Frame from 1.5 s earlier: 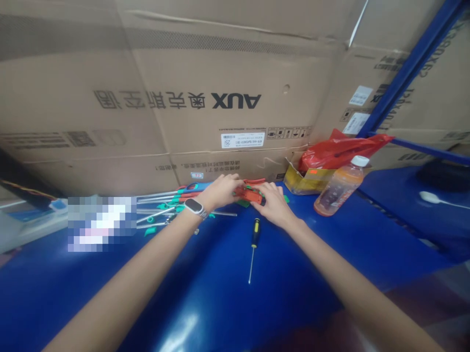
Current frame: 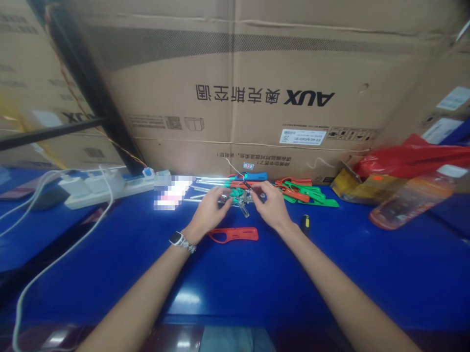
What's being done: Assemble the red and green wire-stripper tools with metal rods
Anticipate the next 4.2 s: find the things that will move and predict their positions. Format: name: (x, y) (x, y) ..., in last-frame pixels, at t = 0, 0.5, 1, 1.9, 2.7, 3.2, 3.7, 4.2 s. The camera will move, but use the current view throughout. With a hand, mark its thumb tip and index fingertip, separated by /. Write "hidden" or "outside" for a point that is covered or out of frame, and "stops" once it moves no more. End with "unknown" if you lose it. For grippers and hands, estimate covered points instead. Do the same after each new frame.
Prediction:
metal rod with thin wire: (236, 195) (237, 193) (235, 198) (234, 205) stops
left hand: (232, 198)/(233, 194) (232, 194)/(235, 191) (239, 203)/(240, 196) (234, 208)/(234, 205) (232, 208)/(232, 206) stops
right hand: (252, 192)/(249, 191) (250, 195)/(243, 190) (249, 199)/(237, 193) (242, 205)/(230, 199) (243, 207)/(243, 208) (243, 206)/(240, 204) stops

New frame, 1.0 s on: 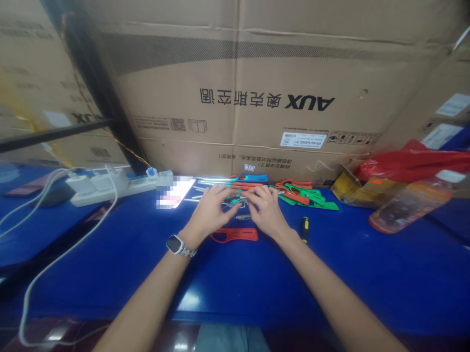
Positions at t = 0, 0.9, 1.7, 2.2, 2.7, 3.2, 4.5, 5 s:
metal rod with thin wire: (236, 198) (235, 205) (237, 206) (237, 205) (236, 207) (234, 205) (235, 202) (218, 171)
left hand: (239, 203)/(241, 197) (235, 208)/(235, 205) (232, 208)/(233, 207) (231, 206)/(231, 204) (232, 209)/(233, 207) (231, 207)/(232, 205) (231, 205)/(232, 208) (236, 193)/(233, 192)
right hand: (250, 200)/(238, 194) (243, 206)/(231, 200) (244, 208)/(243, 208) (244, 206)/(241, 205) (242, 210)/(239, 208) (242, 208)/(239, 206) (234, 208)/(230, 199) (232, 212)/(235, 210)

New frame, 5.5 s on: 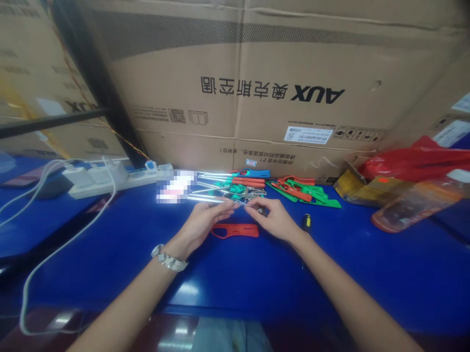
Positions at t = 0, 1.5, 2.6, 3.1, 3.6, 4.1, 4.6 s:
metal rod with thin wire: (208, 199) (204, 211) (212, 202) (207, 206) (222, 222) (210, 222) (203, 224)
small clear plastic cartridge: (258, 208) (252, 212) (251, 214) (253, 218) (249, 221) (249, 222) (245, 221)
left hand: (234, 202)/(234, 202) (241, 206)/(249, 208) (238, 203)/(244, 211) (231, 207)/(227, 229) (209, 220)/(215, 213) (221, 221)/(227, 222) (218, 226)/(223, 223)
right hand: (247, 209)/(245, 212) (240, 211)/(240, 206) (241, 214)/(240, 216) (241, 217)/(241, 218) (234, 223)/(235, 227) (236, 228)/(232, 215) (244, 227)/(234, 222)

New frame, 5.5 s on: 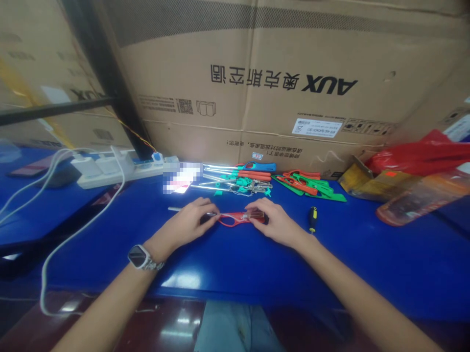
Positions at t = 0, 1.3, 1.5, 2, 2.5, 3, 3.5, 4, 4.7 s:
left hand: (219, 216)/(220, 219) (241, 222)/(241, 214) (240, 222)/(240, 215) (240, 222)/(240, 215) (240, 221)/(240, 215) (239, 218)/(243, 219) (238, 222)/(240, 215) (238, 221)/(242, 214) (241, 218)/(242, 212)
right hand: (252, 219)/(245, 212) (253, 216)/(245, 218) (253, 218)/(244, 218) (252, 216)/(244, 215) (252, 217)/(243, 216) (252, 217)/(242, 216) (253, 219)/(241, 216) (254, 222)/(244, 212) (250, 229)/(246, 211)

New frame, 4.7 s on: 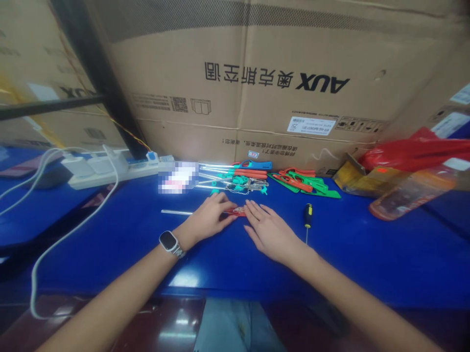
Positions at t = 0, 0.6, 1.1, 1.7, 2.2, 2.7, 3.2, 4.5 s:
left hand: (237, 216)/(239, 210) (236, 215)/(238, 207) (239, 214)/(246, 209) (209, 215)/(211, 214) (208, 212)/(214, 209) (203, 207)/(211, 208) (218, 209)/(214, 203) (214, 207)/(218, 209)

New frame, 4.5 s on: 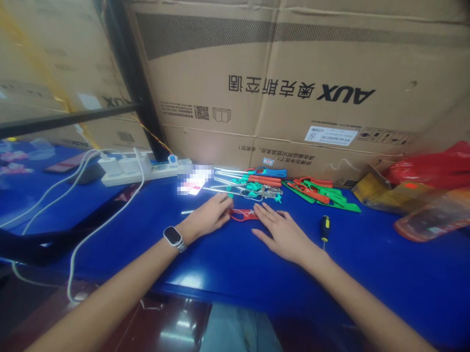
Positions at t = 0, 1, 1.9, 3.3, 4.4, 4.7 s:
right hand: (254, 231)/(252, 209) (251, 227)/(247, 207) (230, 213)/(231, 215) (230, 215)/(228, 217) (229, 213)/(223, 214) (229, 215)/(222, 214)

